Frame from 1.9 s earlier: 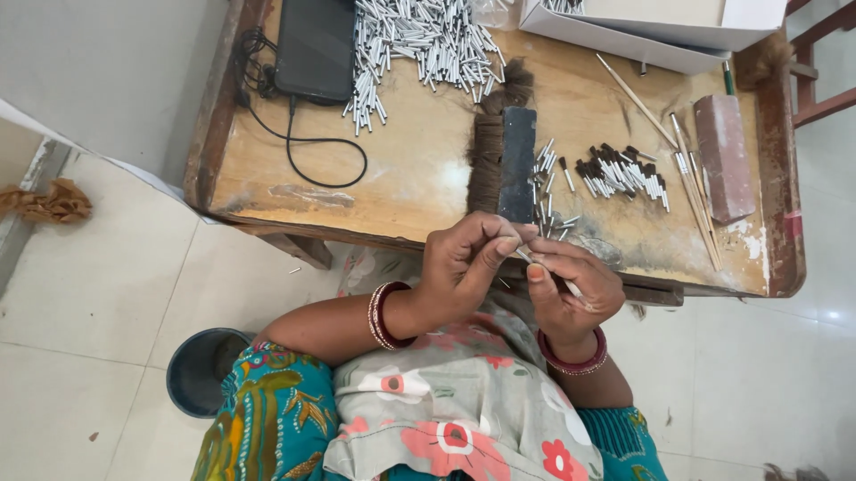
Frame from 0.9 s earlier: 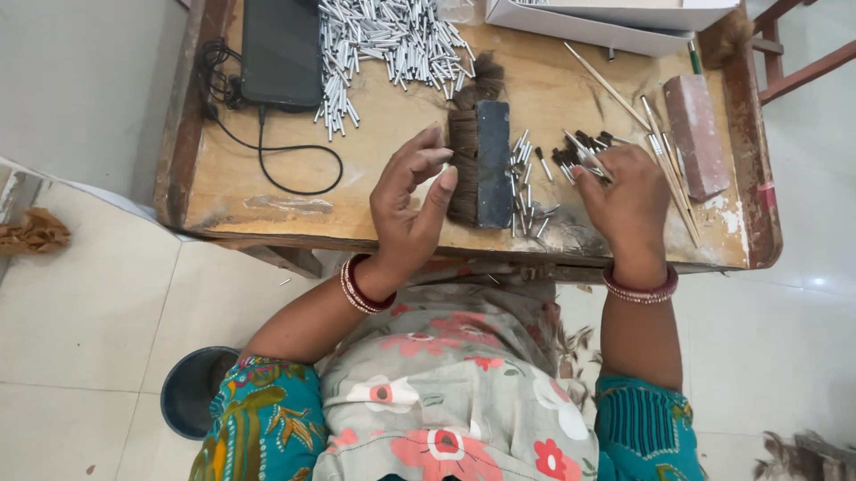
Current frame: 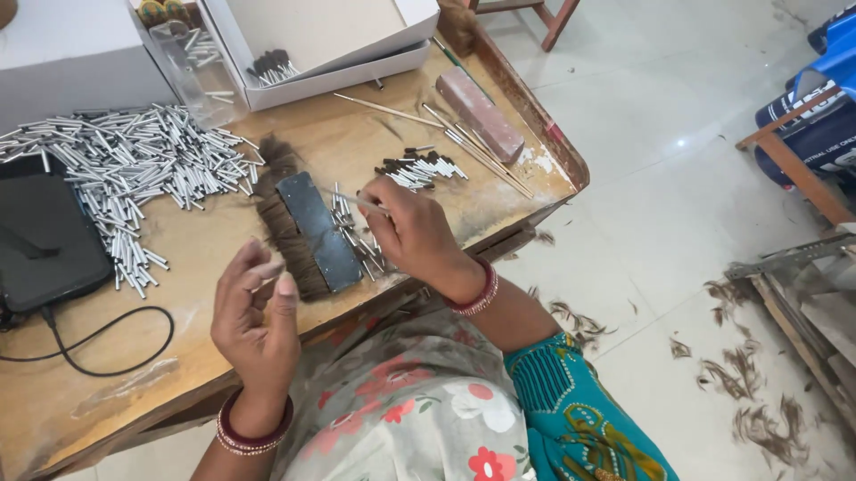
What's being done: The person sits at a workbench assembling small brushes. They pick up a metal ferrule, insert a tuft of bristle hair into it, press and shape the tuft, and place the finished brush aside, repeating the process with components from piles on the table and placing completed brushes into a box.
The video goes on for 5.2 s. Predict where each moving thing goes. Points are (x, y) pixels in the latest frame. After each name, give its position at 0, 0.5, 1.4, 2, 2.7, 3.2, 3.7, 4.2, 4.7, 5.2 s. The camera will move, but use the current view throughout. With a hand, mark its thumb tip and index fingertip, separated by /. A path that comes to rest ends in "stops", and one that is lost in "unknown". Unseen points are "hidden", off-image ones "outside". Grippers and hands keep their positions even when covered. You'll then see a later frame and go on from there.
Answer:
thin wooden stick: (364, 204) (406, 325) (343, 299) (400, 320) (420, 307) (350, 223) (396, 285) (395, 329) (345, 302) (344, 304)
metal ferrule with bristles: hidden (339, 292) (300, 290) (348, 318) (354, 297) hidden hidden hidden hidden hidden
metal ferrule with bristles: hidden hidden hidden hidden hidden hidden (356, 289) (337, 299) (290, 292) (300, 290)
left hand: (284, 278)/(277, 263) (341, 300)/(345, 295) (310, 298)/(315, 296) (330, 328)/(340, 320) (357, 316)/(366, 317) (268, 285)/(259, 268) (360, 313)/(349, 300) (341, 309)/(354, 306) (290, 302)/(293, 294) (314, 299)/(322, 302)
right hand: (369, 209)/(370, 202) (364, 307)/(362, 302) (357, 301)/(355, 291) (370, 325)/(375, 308) (377, 297)/(381, 284) (357, 237)/(355, 227) (361, 312)/(370, 290) (351, 308)/(359, 304) (361, 304)/(358, 289) (351, 305)/(350, 293)

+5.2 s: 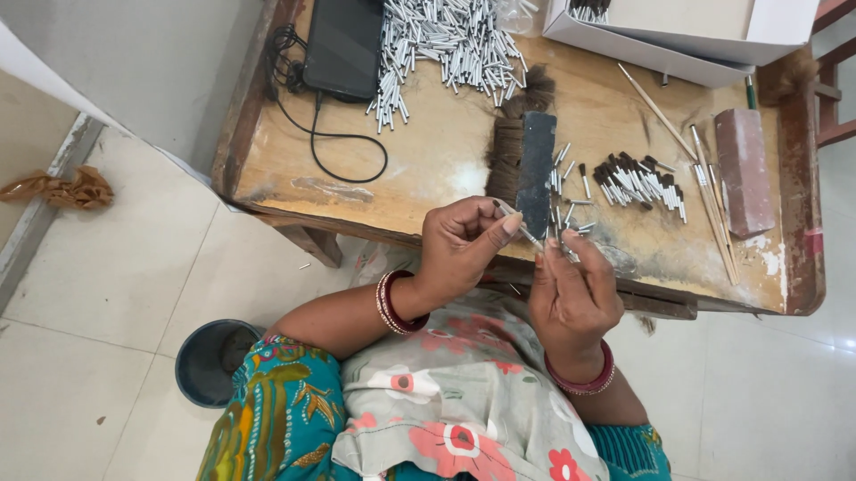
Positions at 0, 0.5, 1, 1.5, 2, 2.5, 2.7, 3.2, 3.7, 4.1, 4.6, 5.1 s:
thin wooden stick: (538, 244) (574, 286) (575, 300) (577, 309) (664, 202) (638, 212) (640, 224) (650, 187) (646, 170) (663, 233) (653, 187) (653, 181)
bunch of bristled brush heads: (638, 183) (638, 183) (638, 183) (638, 183) (638, 183) (636, 178) (631, 185) (614, 192) (613, 197) (615, 205) stops
metal ferrule with bristles: (507, 208) (529, 256) (531, 259) (537, 273) hidden hidden hidden hidden hidden hidden hidden hidden
left hand: (514, 223)/(514, 230) (534, 267)/(539, 253) (518, 252)/(528, 253) (530, 269)/(539, 261) (575, 135)/(579, 104) (584, 189)/(600, 162) (579, 197)/(599, 170) (584, 206)/(610, 176) (575, 207)/(620, 165) (575, 210)/(619, 178) (591, 211)/(622, 171) (617, 163)/(613, 157)
right hand: (541, 249)/(552, 239) (547, 275)/(552, 264) (548, 287)/(554, 277) (537, 285)/(541, 277) (648, 198)/(652, 192) (641, 224)/(645, 215) (644, 232)/(648, 216) (643, 187)/(652, 178) (646, 178)/(651, 176) (653, 231)/(658, 224) (647, 198)/(643, 186) (641, 192)/(646, 190)

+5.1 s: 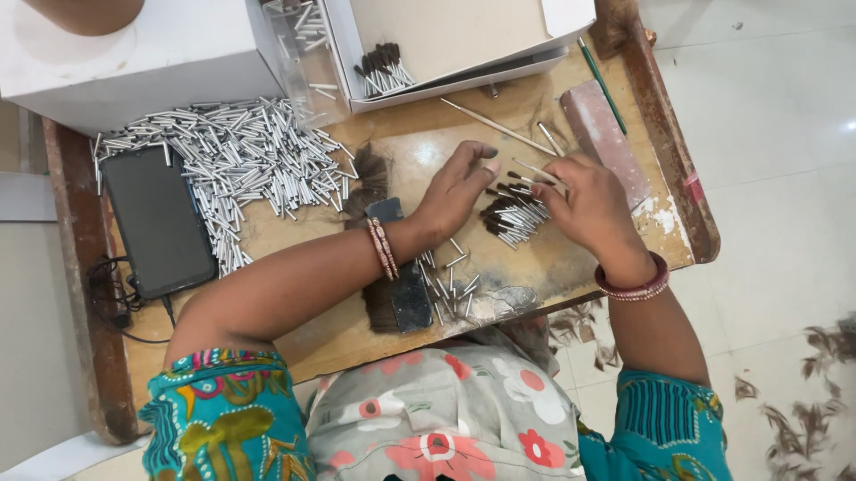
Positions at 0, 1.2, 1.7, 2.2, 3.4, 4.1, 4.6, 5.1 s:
thin wooden stick: (540, 174) (591, 201) (532, 175) (603, 183) (553, 213) stops
bunch of bristled brush heads: (516, 212) (516, 204) (509, 206) (522, 213) hidden (517, 221) (463, 158) (441, 165)
single bristled brush head: (450, 250) (450, 250) (450, 250) (450, 250) (450, 250) (450, 250) (450, 250) (491, 214)
left hand: (497, 172)/(494, 157) (520, 145)/(503, 119) (498, 166)/(494, 154) (509, 195)/(516, 187) (530, 214)/(529, 205) (534, 241)/(536, 205) (485, 165)/(477, 146) (463, 173)/(460, 156)
right hand: (534, 191)/(538, 183) (608, 169)/(577, 154) (529, 187)/(531, 172) (585, 183)/(588, 174) (584, 190)/(607, 157) (485, 261)/(527, 191) (495, 275)/(487, 260) (504, 216)/(510, 213)

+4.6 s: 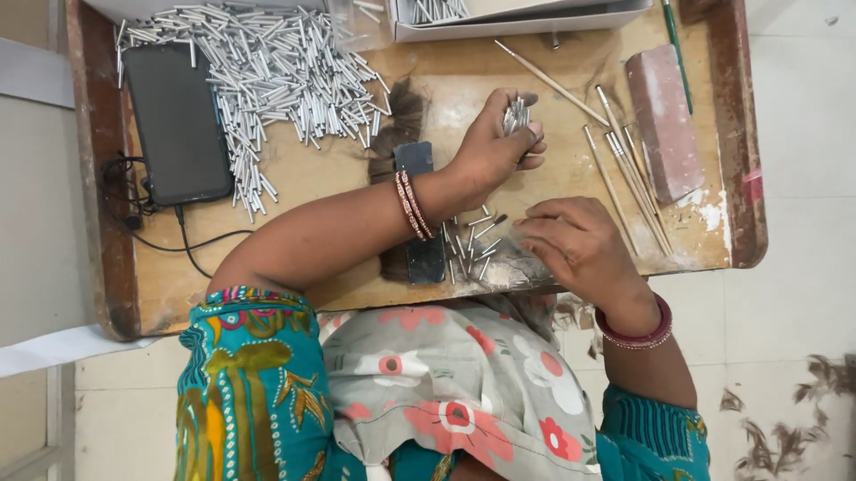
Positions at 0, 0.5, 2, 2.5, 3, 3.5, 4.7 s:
bunch of bristled brush heads: (515, 116) (491, 119) (521, 175) (527, 191) (525, 192) (526, 188) (524, 208)
single bristled brush head: (490, 226) (540, 182) (553, 220) hidden hidden hidden hidden
left hand: (539, 127)/(533, 105) (514, 131)/(514, 112) (535, 193)/(548, 163) (547, 218)/(549, 169) (546, 212)/(552, 159) (550, 207)/(557, 158) (530, 231)/(547, 134)
right hand: (528, 246)/(524, 229) (553, 184)/(560, 182) (543, 183)/(556, 173) (499, 235)/(525, 165) (491, 254)/(534, 160) (494, 238)/(544, 170) (542, 211)/(546, 203)

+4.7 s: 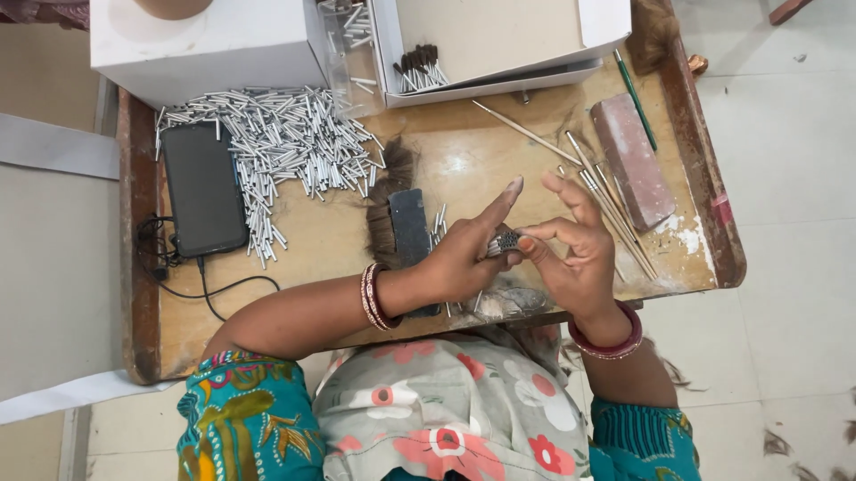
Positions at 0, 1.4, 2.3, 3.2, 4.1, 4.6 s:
thin wooden stick: (548, 217) (548, 217) (548, 217) (548, 217) (564, 201) (502, 350)
bunch of bristled brush heads: (504, 240) (502, 247) (504, 249) hidden (465, 59) hidden
left hand: (513, 261)/(518, 176) (512, 267)/(526, 190) (517, 270)/(541, 214) (464, 68)/outside (478, 8)/outside unknown
right hand: (519, 242)/(523, 234) (510, 238)/(518, 238) (514, 239)/(518, 233) (596, 206)/(613, 194) (602, 205)/(612, 203) (570, 197)/(584, 195)

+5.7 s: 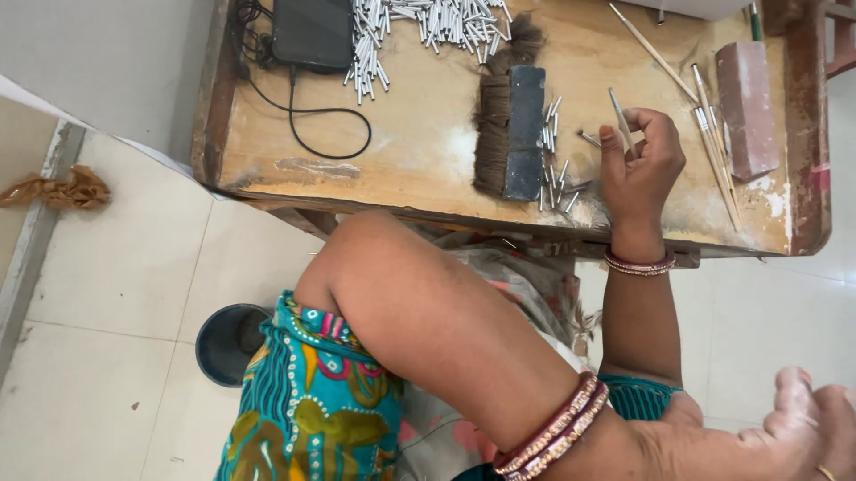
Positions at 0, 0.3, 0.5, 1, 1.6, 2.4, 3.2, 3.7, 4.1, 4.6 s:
thin wooden stick: (621, 120) (641, 137) (623, 127) (557, 114) (735, 172) (614, 269) (561, 282) (489, 261) (500, 253) (587, 194)
small silver ferrule: hidden hidden hidden hidden (688, 158) (549, 226) hidden hidden hidden hidden
right hand: (601, 122)/(626, 118) (607, 128)/(628, 132) (602, 126)/(620, 129) (567, 125)/(564, 116) (692, 178)/(693, 171) (554, 246)/(564, 233) (548, 276)/(542, 262) (506, 272)/(509, 265) (512, 274)/(515, 276) (566, 216)/(587, 188)

